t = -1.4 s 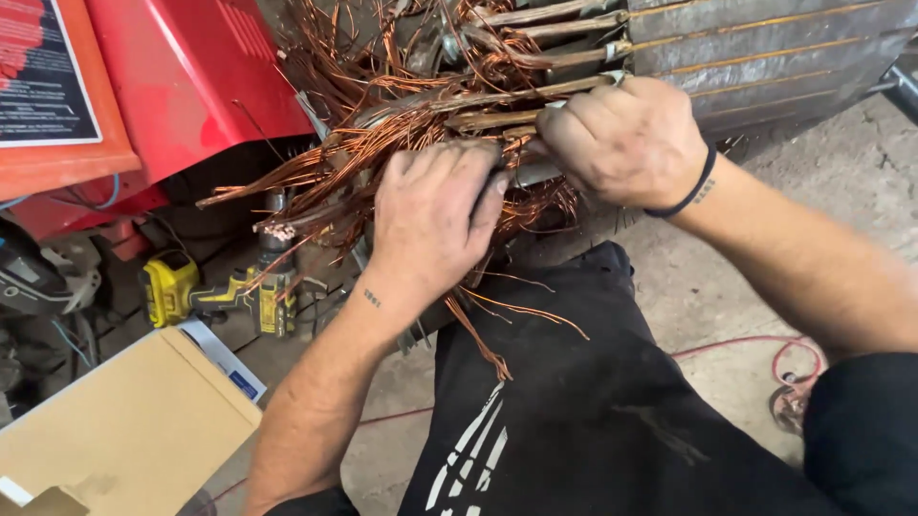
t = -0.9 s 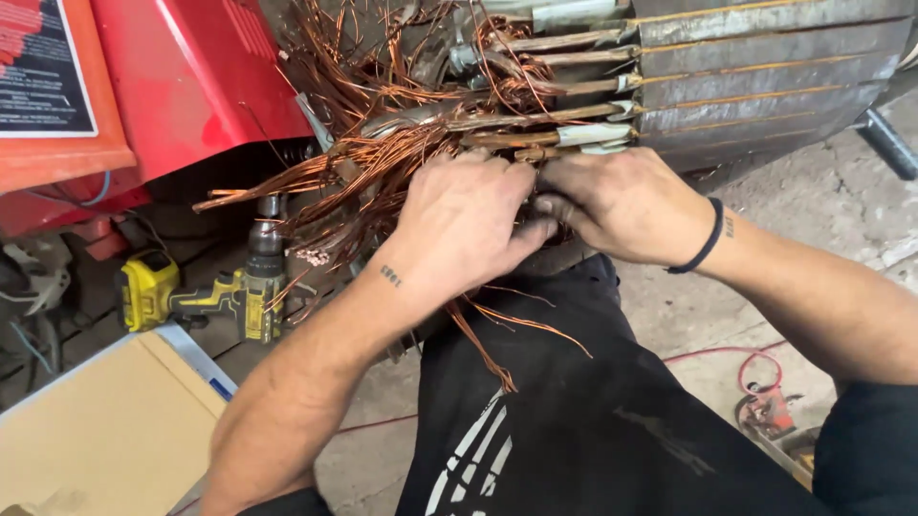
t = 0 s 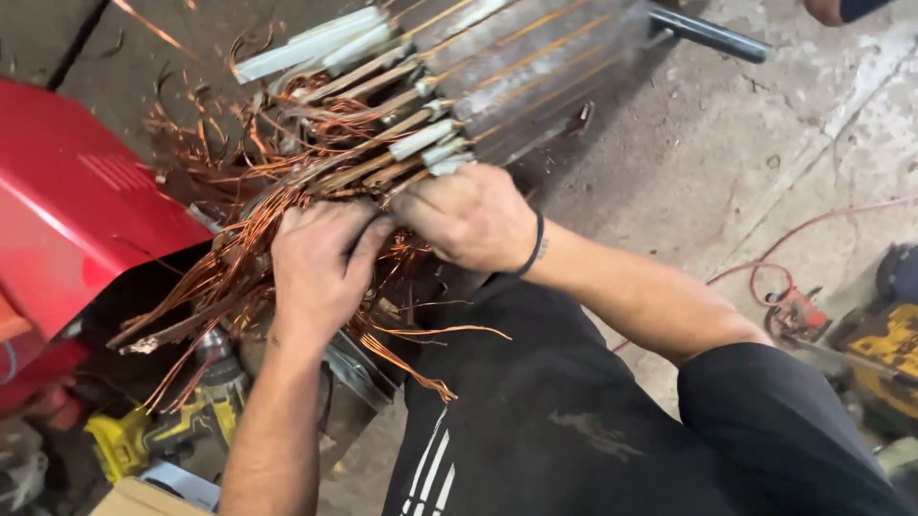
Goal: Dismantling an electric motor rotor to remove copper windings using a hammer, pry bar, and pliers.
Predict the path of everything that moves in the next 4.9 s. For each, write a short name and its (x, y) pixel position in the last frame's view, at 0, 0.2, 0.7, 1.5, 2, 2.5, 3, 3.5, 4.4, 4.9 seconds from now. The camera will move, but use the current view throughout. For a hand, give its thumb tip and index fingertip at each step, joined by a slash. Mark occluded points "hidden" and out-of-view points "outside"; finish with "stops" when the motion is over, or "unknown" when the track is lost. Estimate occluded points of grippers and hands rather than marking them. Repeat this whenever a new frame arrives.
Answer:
bunch of copper winding wires: (294, 222) (309, 218) (304, 232) (303, 221) (301, 230) (317, 236) (295, 229) (306, 227) (304, 244) (327, 245)
left hand: (389, 230)/(377, 231) (388, 235)/(381, 229) (404, 263)/(392, 219) (420, 248)/(388, 200) (420, 259)/(387, 215) (443, 266)/(417, 241) (406, 201)/(372, 192) (402, 230)/(384, 213) (418, 223)/(409, 203) (457, 457)/(423, 393)
right hand: (413, 236)/(395, 209) (415, 228)/(411, 209) (429, 257)/(431, 242) (422, 218)/(410, 200) (432, 224)/(422, 215) (448, 248)/(447, 226) (415, 186)/(408, 179) (427, 206)/(437, 202) (467, 282)/(458, 253) (415, 420)/(434, 408)

